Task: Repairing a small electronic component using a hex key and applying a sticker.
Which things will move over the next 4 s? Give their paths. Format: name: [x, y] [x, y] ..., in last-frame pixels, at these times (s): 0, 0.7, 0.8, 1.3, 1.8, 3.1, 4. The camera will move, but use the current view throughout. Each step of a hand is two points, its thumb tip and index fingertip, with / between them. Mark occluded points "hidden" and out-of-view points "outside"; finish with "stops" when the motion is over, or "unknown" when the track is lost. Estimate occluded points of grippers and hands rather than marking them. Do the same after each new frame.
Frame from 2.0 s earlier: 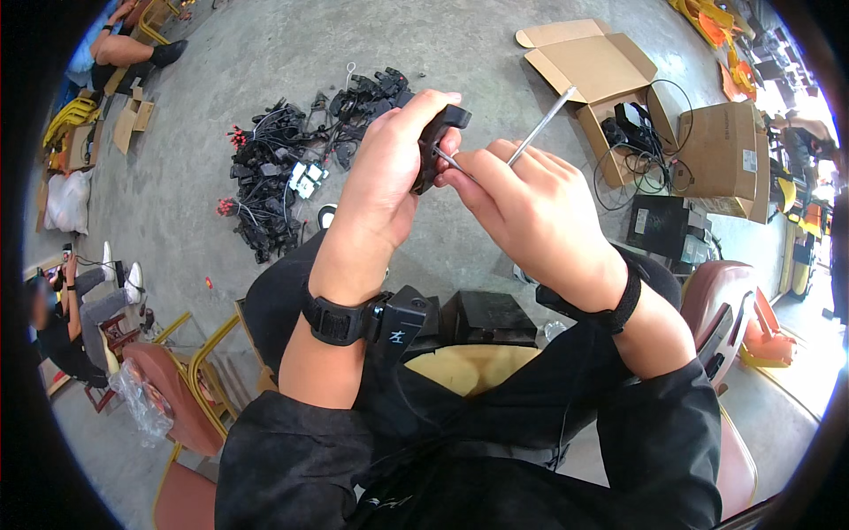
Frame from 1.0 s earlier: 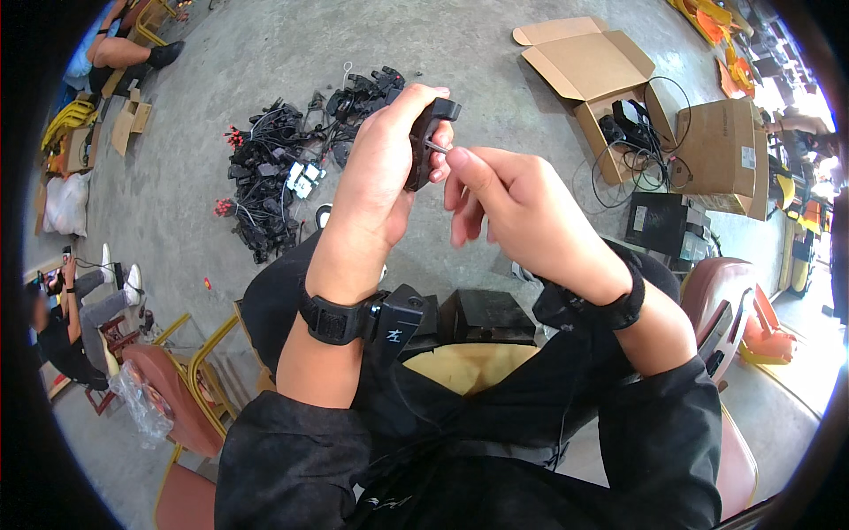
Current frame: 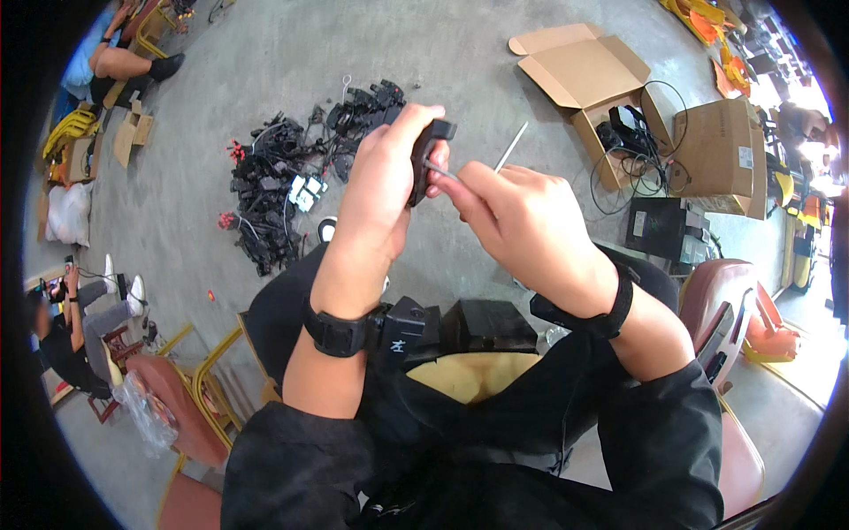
right hand: [445, 189]/[473, 192] [442, 194]/[455, 205] [442, 197]/[459, 204] [445, 196]/[474, 198] [450, 193]/[446, 195] [450, 202]/[458, 203] [458, 195]/[482, 200]

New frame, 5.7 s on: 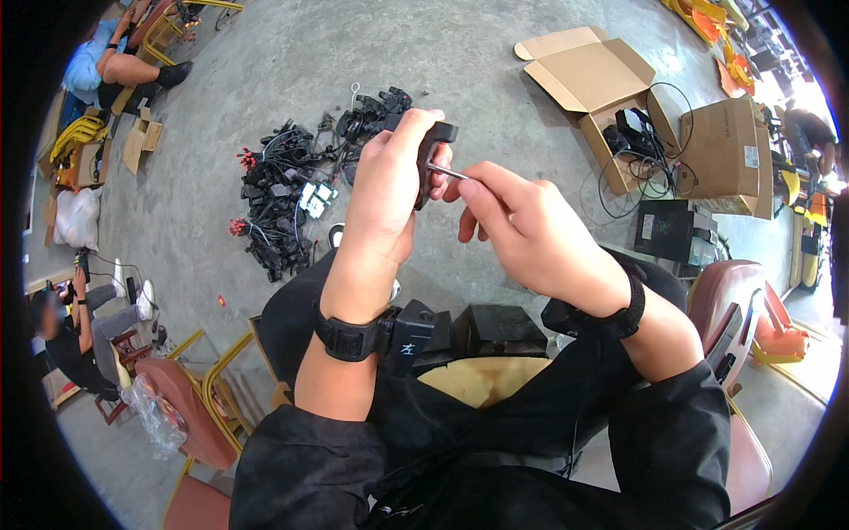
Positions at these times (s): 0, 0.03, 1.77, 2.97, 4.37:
right hand: [464, 197]/[464, 199] [465, 197]/[464, 202] [464, 192]/[482, 188] [471, 170]/[457, 205] [456, 197]/[458, 209]

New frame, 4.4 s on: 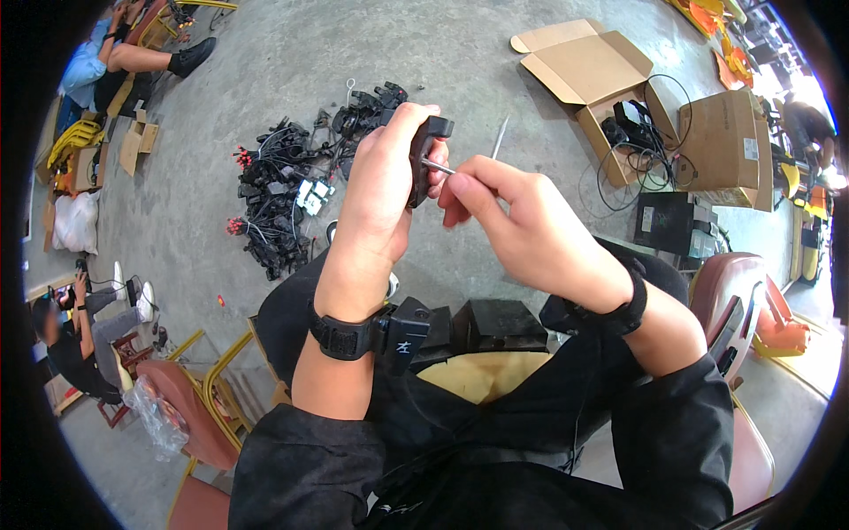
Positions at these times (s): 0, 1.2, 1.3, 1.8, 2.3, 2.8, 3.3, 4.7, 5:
right hand: [451, 190]/[453, 202] [452, 179]/[450, 207] [458, 182]/[455, 202] [457, 172]/[447, 208] [453, 193]/[461, 182] [456, 185]/[451, 203] [454, 186]/[452, 205] [448, 206]/[449, 179] [449, 204]/[442, 180]

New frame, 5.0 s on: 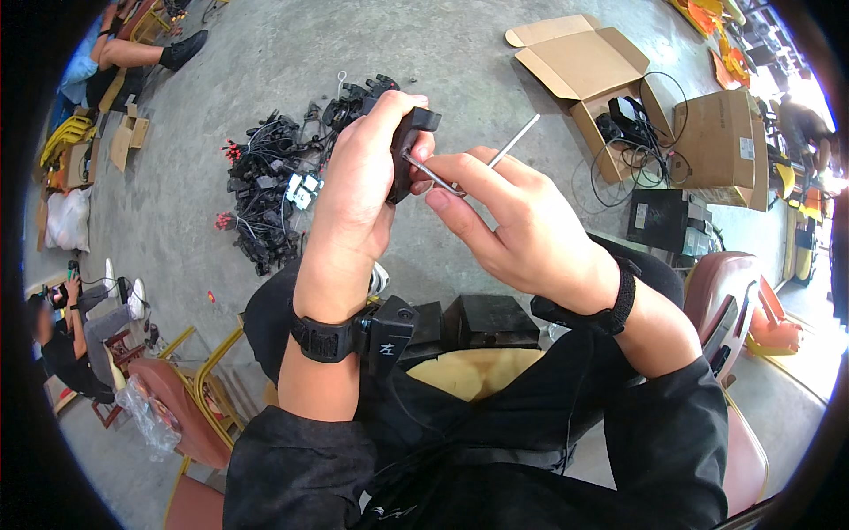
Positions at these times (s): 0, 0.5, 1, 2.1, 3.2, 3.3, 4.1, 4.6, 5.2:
silver hex key: [436, 178] [429, 162] stops
left hand: [411, 93]/[415, 131] [408, 91]/[416, 131] [415, 92]/[419, 134] [416, 90]/[419, 139] [415, 92]/[422, 134] [415, 92]/[421, 134] [419, 92]/[424, 134] [417, 93]/[425, 133] [420, 94]/[441, 129]
right hand: [439, 199]/[432, 174] [442, 175]/[424, 205] [443, 186]/[426, 200] [447, 171]/[426, 204] [443, 184]/[433, 202] [443, 183]/[436, 193] [442, 190]/[440, 173] [445, 183]/[440, 183] [451, 175]/[444, 186]

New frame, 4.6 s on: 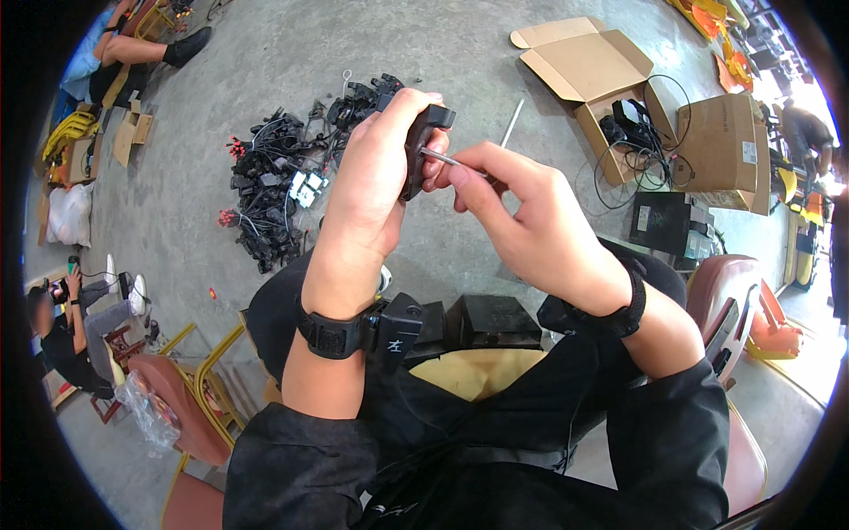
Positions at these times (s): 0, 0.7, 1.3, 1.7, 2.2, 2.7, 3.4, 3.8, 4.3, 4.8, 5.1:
black plastic component: [415, 146] [416, 146] [416, 145] [417, 146] [419, 147] [417, 146] [414, 147] [424, 147] [420, 146] [427, 133] [428, 144]
left hand: [427, 91]/[434, 131] [430, 93]/[450, 128] [425, 91]/[448, 127] [427, 94]/[450, 126] [429, 94]/[455, 129] [427, 92]/[450, 125] [427, 93]/[446, 124] [432, 97]/[454, 132] [425, 97]/[450, 130] [426, 98]/[446, 143] [421, 105]/[445, 150]
right hand: [453, 181]/[448, 182] [460, 174]/[452, 184] [455, 186]/[455, 190] [458, 186]/[467, 178] [462, 188]/[462, 186] [460, 182]/[456, 205] [462, 183]/[453, 207] [462, 175]/[459, 198] [459, 186]/[469, 181] [454, 195]/[466, 189] [448, 196]/[462, 199]

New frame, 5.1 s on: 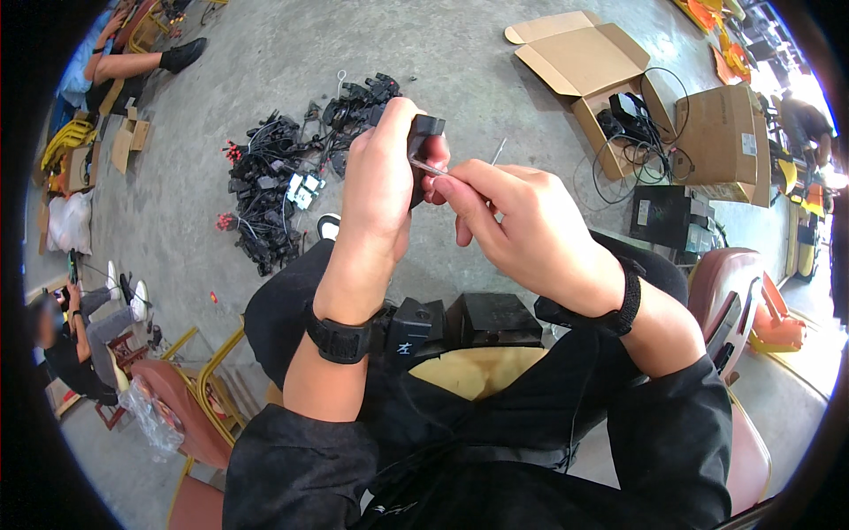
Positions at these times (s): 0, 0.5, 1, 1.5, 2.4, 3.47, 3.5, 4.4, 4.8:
right hand: [439, 195]/[454, 198] [443, 171]/[446, 230] [449, 188]/[464, 190] [443, 183]/[446, 231] [463, 188]/[482, 192] [444, 172]/[437, 200] [446, 168]/[436, 201] [434, 190]/[450, 204] [439, 177]/[458, 215]

